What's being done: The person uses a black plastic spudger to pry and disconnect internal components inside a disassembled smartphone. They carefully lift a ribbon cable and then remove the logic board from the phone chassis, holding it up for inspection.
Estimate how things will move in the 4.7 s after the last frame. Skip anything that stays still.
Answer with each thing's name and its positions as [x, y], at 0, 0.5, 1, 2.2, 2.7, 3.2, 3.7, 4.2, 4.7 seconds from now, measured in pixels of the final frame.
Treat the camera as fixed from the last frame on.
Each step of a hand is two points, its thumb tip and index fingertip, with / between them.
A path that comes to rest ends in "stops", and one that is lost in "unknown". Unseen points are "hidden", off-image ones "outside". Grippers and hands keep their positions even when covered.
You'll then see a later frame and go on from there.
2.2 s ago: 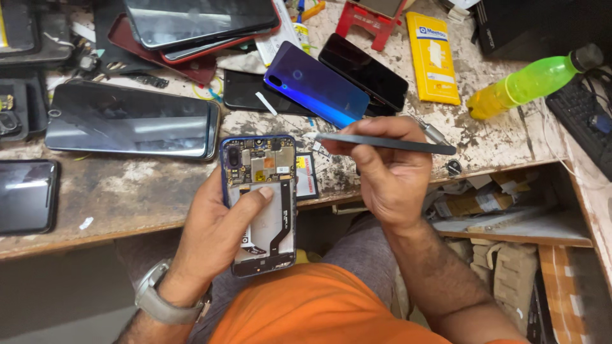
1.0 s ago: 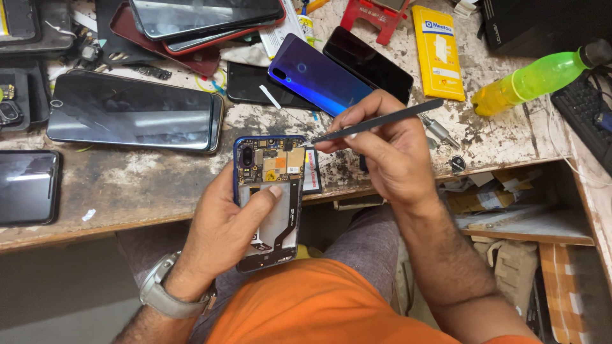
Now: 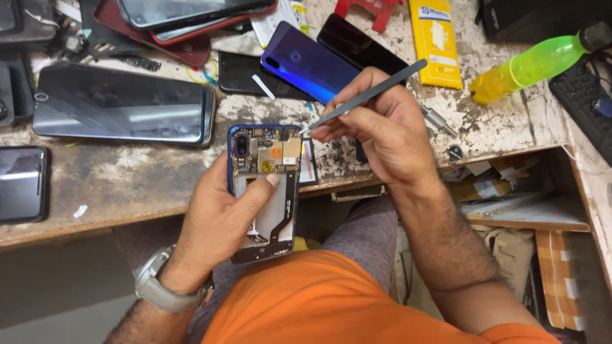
black tweezers (prying tool): [365, 97] [364, 90] [391, 66] [365, 133] [341, 130] [365, 133] [352, 129] [388, 119] [379, 144]
left hand: [273, 178]/[277, 156] [271, 178]/[273, 156] [265, 178]/[269, 155] [263, 177]/[265, 155] [260, 177]/[264, 154] [260, 178]/[263, 155] [264, 178]/[268, 157] [270, 179]/[274, 158] [271, 179]/[274, 161]
right hand: [348, 108]/[346, 100] [339, 104]/[342, 95] [353, 91]/[354, 89] [343, 140]/[344, 133] [335, 138]/[327, 130] [350, 144]/[348, 126] [346, 138]/[397, 64] [342, 131]/[362, 114] [329, 142]/[344, 130]

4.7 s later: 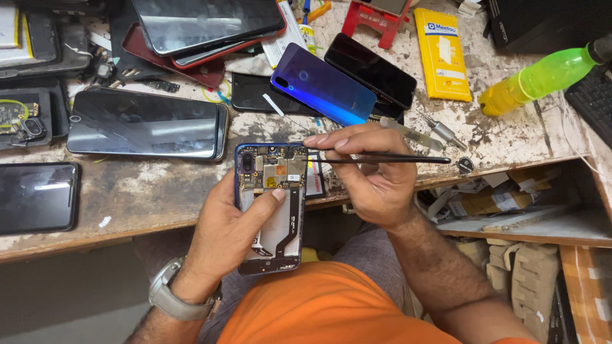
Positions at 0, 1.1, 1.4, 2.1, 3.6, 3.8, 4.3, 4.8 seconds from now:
opened blue smartphone chassis: [271, 206] [268, 197] [268, 197] [271, 200] [273, 203] [269, 201] [262, 196] [262, 193]
black tweezers (prying tool): [380, 160] [337, 163] [316, 161] [288, 162] [277, 147] [293, 132] [376, 156] [348, 203]
left hand: [279, 194]/[282, 176] [289, 199]/[275, 159] [290, 199]/[277, 157] [282, 196]/[273, 158] [283, 197]/[277, 158] [280, 197]/[274, 158] [268, 179]/[266, 157] [268, 176]/[266, 156]
right hand: [332, 158]/[345, 147] [302, 176]/[303, 155] [291, 184]/[292, 141] [291, 179]/[287, 139] [280, 184]/[283, 144] [290, 169]/[300, 137] [381, 150]/[375, 151] [325, 201]/[328, 188]

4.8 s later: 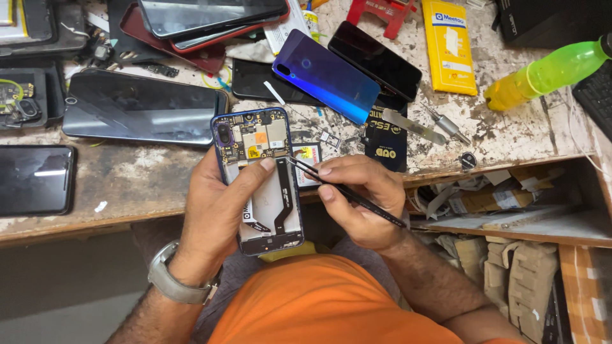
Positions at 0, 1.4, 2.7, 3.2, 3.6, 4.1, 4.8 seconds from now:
opened blue smartphone chassis: [260, 181] [259, 181] [264, 189] [241, 216] [223, 205] [219, 159] [227, 162]
black tweezers (prying tool): [348, 193] [357, 185] hidden hidden hidden [398, 9] [411, 13]
left hand: [266, 163]/[265, 143] [266, 164]/[264, 142] [270, 172]/[268, 152] [252, 208]/[243, 181] [231, 180]/[223, 157] [235, 164]/[225, 140] [236, 167]/[225, 140]
right hand: [324, 191]/[327, 177] [333, 182]/[335, 165] outside outside outside [397, 18]/outside [412, 25]/outside

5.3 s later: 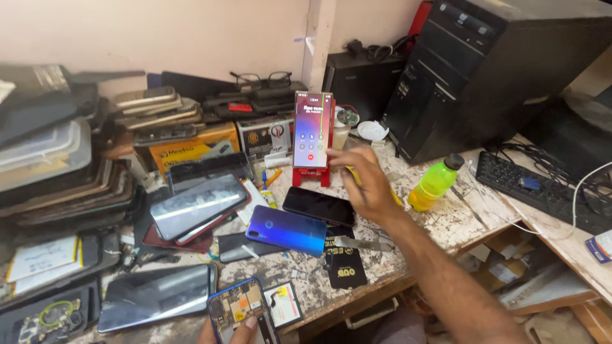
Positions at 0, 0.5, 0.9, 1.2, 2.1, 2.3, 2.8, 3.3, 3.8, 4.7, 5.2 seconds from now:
opened blue smartphone chassis: [242, 317] [267, 322] [270, 332] [272, 335] [277, 336] [278, 335] [277, 336] [280, 338] stops
black tweezers (prying tool): [336, 223] [350, 294] [342, 305] [335, 312] [335, 281] [337, 281] [344, 283] [343, 298] [342, 289] [337, 274] [333, 256]
left hand: [249, 318]/[238, 296] [268, 306]/[267, 289] [271, 314]/[269, 295] [275, 318]/[272, 298] [282, 322]/[279, 304] [281, 323]/[279, 303] [280, 321]/[278, 301] [284, 323]/[282, 303] stops
right hand: [342, 175]/[336, 167] [337, 298]/[336, 280] [326, 307]/[328, 297] [321, 314]/[321, 307] [330, 290]/[329, 281] [331, 290]/[330, 281] [337, 291]/[336, 283] [331, 302]/[324, 293] [330, 294]/[322, 286] [327, 285]/[321, 280] [326, 269]/[325, 261]

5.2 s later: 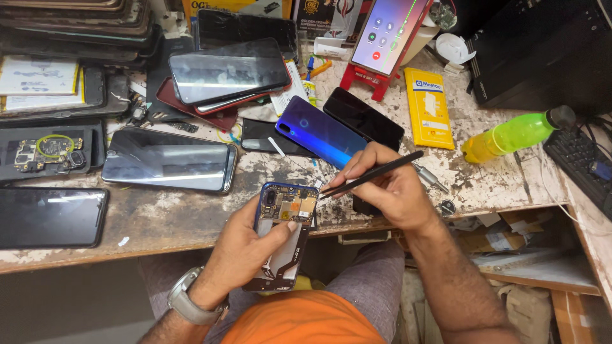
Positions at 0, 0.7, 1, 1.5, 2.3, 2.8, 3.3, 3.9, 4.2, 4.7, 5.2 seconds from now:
opened blue smartphone chassis: [282, 236] [282, 237] [280, 237] [283, 234] [269, 225] [271, 199] [272, 192] [272, 186] [273, 179] [269, 178] [267, 179]
black tweezers (prying tool): [371, 175] [369, 170] [365, 169] [378, 171] [328, 176] [345, 189] [339, 173] [336, 149] [331, 146] [327, 141] [326, 145]
left hand: [291, 225]/[293, 202] [292, 229]/[297, 206] [291, 228]/[298, 203] [292, 225]/[297, 201] [279, 213]/[274, 189] [287, 205]/[277, 176] [285, 195]/[280, 165] [289, 189]/[283, 161] [283, 185]/[276, 155] [279, 183]/[271, 157] [278, 182]/[270, 157]
right hand: [355, 184]/[361, 176] [355, 178]/[357, 172] [351, 177]/[352, 172] [363, 181]/[364, 166] [324, 194]/[326, 176] [299, 199]/[309, 173] [290, 192]/[307, 159] [294, 173]/[310, 154] [301, 160]/[307, 151] [297, 158]/[303, 151] [292, 157]/[300, 151]

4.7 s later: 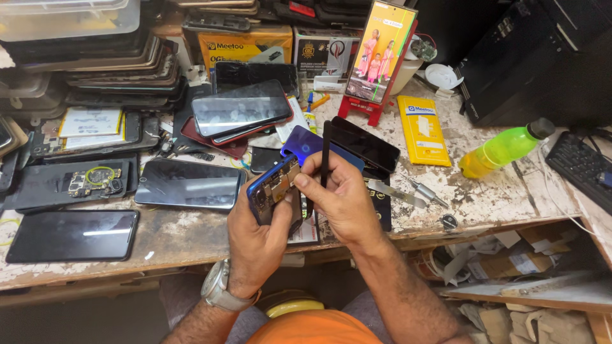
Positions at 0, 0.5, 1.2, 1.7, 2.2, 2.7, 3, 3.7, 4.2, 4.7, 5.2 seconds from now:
opened blue smartphone chassis: [276, 195] [275, 196] [276, 229] [284, 233] [282, 235] [279, 231] [283, 231] [281, 239] [274, 223] [272, 221] [275, 236]
black tweezers (prying tool): [324, 162] [324, 166] [302, 189] [309, 195] [387, 163] [348, 220] [313, 243] [298, 263] [280, 294] [264, 248] [351, 266]
left hand: [284, 199]/[277, 177] [283, 197]/[276, 177] [286, 218]/[284, 193] [292, 224]/[293, 198] [291, 223]/[289, 195] [283, 224]/[286, 192] [283, 228]/[287, 192] [246, 207]/[283, 182] [231, 204]/[268, 172] [228, 202]/[262, 169] [237, 204]/[271, 174]
right hand: [299, 178]/[305, 172] [296, 178]/[302, 172] [291, 207]/[291, 177] [299, 215]/[301, 184] [409, 152]/[360, 159] [321, 212]/[321, 201] [289, 236]/[293, 225] [274, 259]/[274, 245] [258, 287]/[257, 243] [267, 289]/[255, 249] [320, 276]/[327, 260]

